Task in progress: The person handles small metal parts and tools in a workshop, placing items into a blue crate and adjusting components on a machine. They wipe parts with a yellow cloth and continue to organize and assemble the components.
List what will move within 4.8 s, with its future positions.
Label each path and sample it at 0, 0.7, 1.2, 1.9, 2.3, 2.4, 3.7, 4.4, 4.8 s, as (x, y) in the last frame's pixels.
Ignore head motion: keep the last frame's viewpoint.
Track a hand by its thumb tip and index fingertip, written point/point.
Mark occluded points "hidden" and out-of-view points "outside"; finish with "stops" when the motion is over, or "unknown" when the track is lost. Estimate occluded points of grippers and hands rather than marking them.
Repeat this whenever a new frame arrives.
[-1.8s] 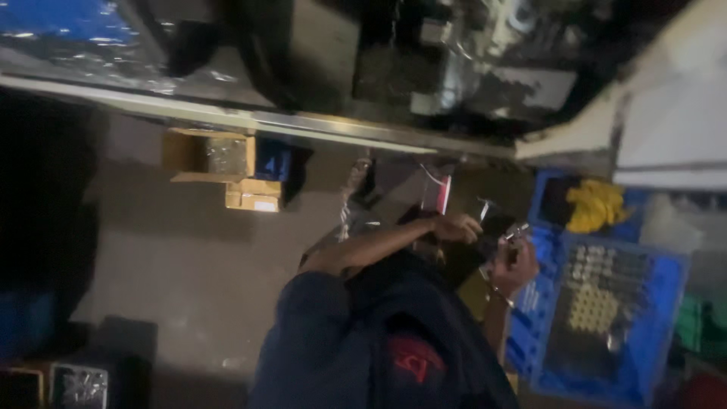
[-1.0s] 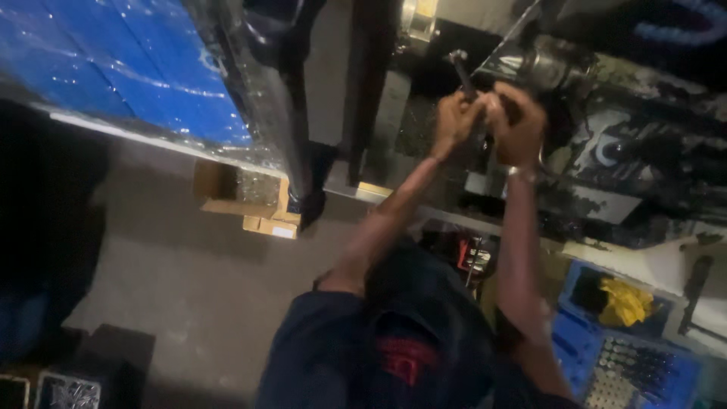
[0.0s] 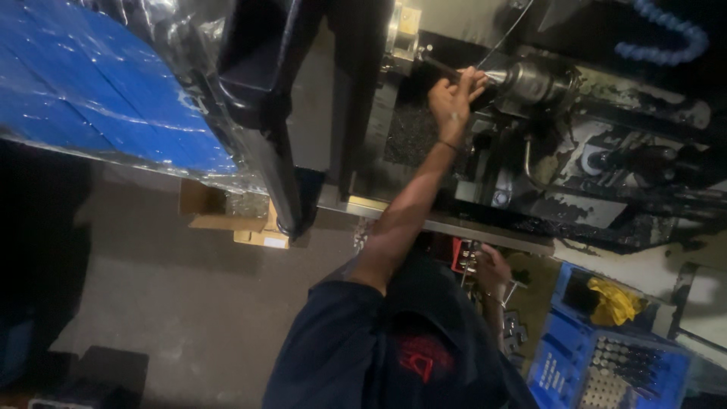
dark metal shaft with cross clamp: (445, 69) (390, 51) (356, 45) (366, 46) (366, 45) (369, 46) hidden hidden hidden
shiny machined metal shaft: (501, 302) (491, 292) (491, 292) (491, 292) (491, 292) (491, 292) (491, 292) (459, 246) (464, 258)
small metal cross clamp: (515, 284) (498, 276) (498, 276) (498, 276) (498, 276) (498, 276) (498, 276) (452, 231) (455, 223)
sliding machine door with blue window: (108, 91) (108, 91) (108, 91) (108, 91) (108, 91) (108, 91) (165, 57) (283, 52) (359, 30)
left hand: (468, 70)/(471, 69) (409, 51)/(418, 45) (373, 38)/(381, 30) (384, 41)/(392, 35) (385, 40)/(393, 36) (391, 43)/(397, 49) (320, 109)/(344, 93) (426, 174)/(422, 146) (441, 252)/(445, 245)
right hand: (477, 247)/(485, 238) (625, 319)/(653, 335) (638, 325)/(659, 363) (629, 325)/(648, 350) (633, 319)/(648, 348) (630, 317)/(635, 330) (527, 276)/(540, 282) (439, 238)/(446, 236) (444, 255)/(444, 249)

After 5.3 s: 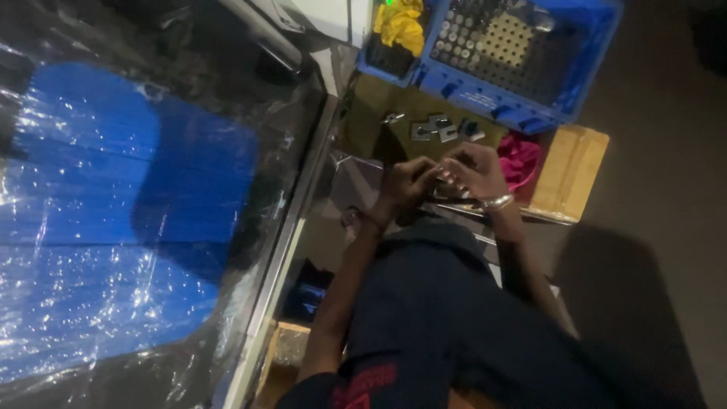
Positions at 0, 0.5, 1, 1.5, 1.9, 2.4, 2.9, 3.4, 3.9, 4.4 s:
shiny machined metal shaft: (445, 174) (554, 36) outside outside hidden hidden hidden hidden hidden hidden
dark unmachined metal shaft: hidden hidden hidden hidden hidden hidden hidden (400, 83) (398, 152) (408, 131)
left hand: (437, 171)/(438, 170) (401, 153)/(406, 150) (396, 158)/(388, 160) (405, 147)/(398, 147) (402, 156)/(391, 146) (400, 157)/(390, 150) (391, 166)/(385, 161) (403, 134)/(376, 115) (404, 162)/(389, 144) (319, 221)/(323, 213)
right hand: (445, 157)/(445, 161) (550, 35)/(549, 37) (502, 7)/(505, 3) (513, 19)/outside (525, 23)/outside (414, 44)/(405, 43) (390, 58)/(384, 54) (405, 90)/(397, 83) (401, 154)/(399, 145) (405, 137)/(390, 132)

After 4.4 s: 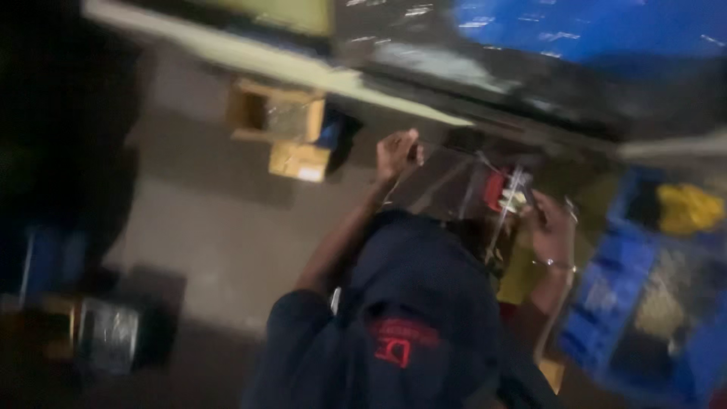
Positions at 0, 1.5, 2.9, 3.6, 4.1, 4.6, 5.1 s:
small metal cross clamp: hidden (517, 191) (535, 183) (529, 189) stops
yellow cloth: (687, 209) (687, 209) (687, 209) (687, 209) (685, 174) (582, 142) (565, 150)
left hand: (412, 138)/(417, 141) (380, 181)/(376, 178) (384, 171)/(377, 169) (450, 178)/(447, 175) (463, 179)/(461, 172) (515, 162)/(524, 149) (527, 176)/(530, 183)
right hand: (527, 206)/(528, 190) (528, 196)/(530, 198) (521, 207)/(530, 204) (528, 231)/(533, 233) (639, 172)/(666, 169) (556, 184)/(555, 177) (515, 178)/(562, 164)

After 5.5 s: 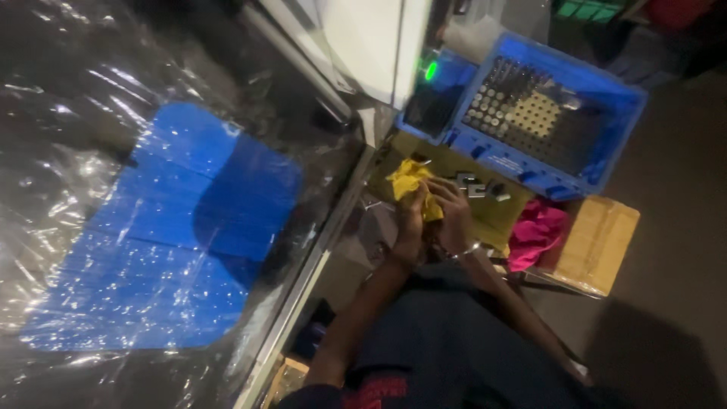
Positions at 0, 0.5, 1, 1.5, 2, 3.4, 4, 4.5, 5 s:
yellow cloth: (413, 185) (465, 172) (461, 171) (468, 169) (465, 163) (464, 77) stops
left hand: (419, 185)/(429, 182) (466, 162)/(474, 156) (477, 177)/(455, 160) (497, 196)/(478, 157) (471, 178)/(459, 156) (474, 196)/(466, 187) (474, 198)/(460, 196) (486, 186)/(477, 181) (555, 126)/(552, 112)
right hand: (428, 205)/(423, 187) (485, 188)/(483, 164) (497, 189)/(480, 181) (487, 160)/(475, 154) (476, 160)/(473, 153) (556, 113)/(570, 96) (565, 94)/(565, 88) (607, 103)/(605, 99) (557, 83)/(563, 72)

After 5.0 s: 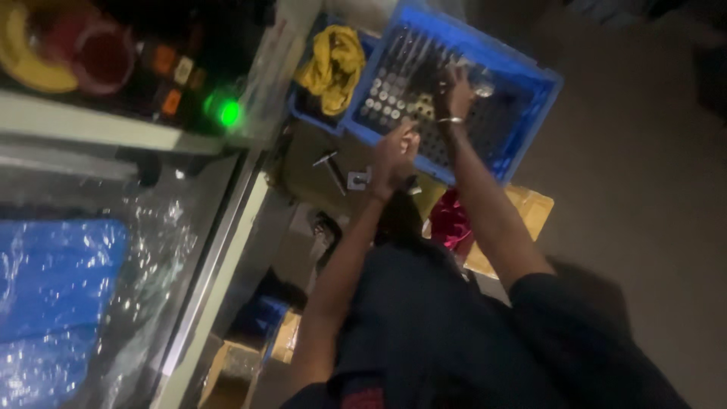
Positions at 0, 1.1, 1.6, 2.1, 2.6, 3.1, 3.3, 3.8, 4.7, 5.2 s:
left hand: (416, 137)/(415, 122) (423, 130)/(422, 122) (402, 91)/(400, 92) (409, 94)/(403, 91) (410, 96)/(405, 86) (481, 144)/(486, 139) (477, 143)/(478, 142) (399, 84)/(397, 78) (417, 87)/(416, 80) (420, 89)/(417, 85)
right hand: (438, 81)/(442, 70) (432, 122)/(431, 126) (458, 140)/(466, 134) (426, 96)/(426, 94) (455, 119)/(464, 116) (482, 159)/(489, 153) (471, 152)/(480, 143) (427, 104)/(432, 98) (414, 119)/(425, 90) (444, 141)/(452, 126)

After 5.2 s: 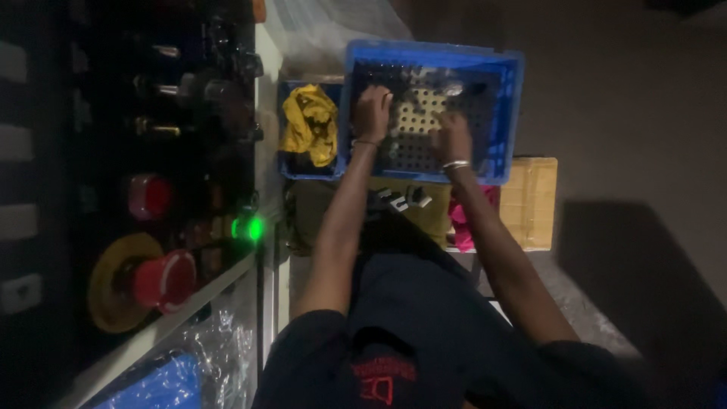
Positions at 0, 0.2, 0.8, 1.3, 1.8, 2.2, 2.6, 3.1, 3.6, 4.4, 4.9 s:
left hand: (391, 95)/(387, 92) (393, 100)/(385, 98) (465, 148)/(470, 138) (442, 123)/(440, 114) (351, 99)/(353, 90) (349, 93)/(349, 75) (352, 79)/(348, 73) (370, 89)/(370, 87) (373, 103)/(373, 94) (439, 123)/(448, 123) (405, 113)/(414, 117)
right hand: (434, 132)/(435, 116) (472, 145)/(472, 137) (487, 126)/(493, 120) (458, 106)/(464, 101) (372, 96)/(377, 88) (378, 96)/(378, 87) (370, 102)/(372, 98) (455, 145)/(457, 136) (471, 153)/(479, 139) (452, 137)/(454, 136) (442, 109)/(441, 103)

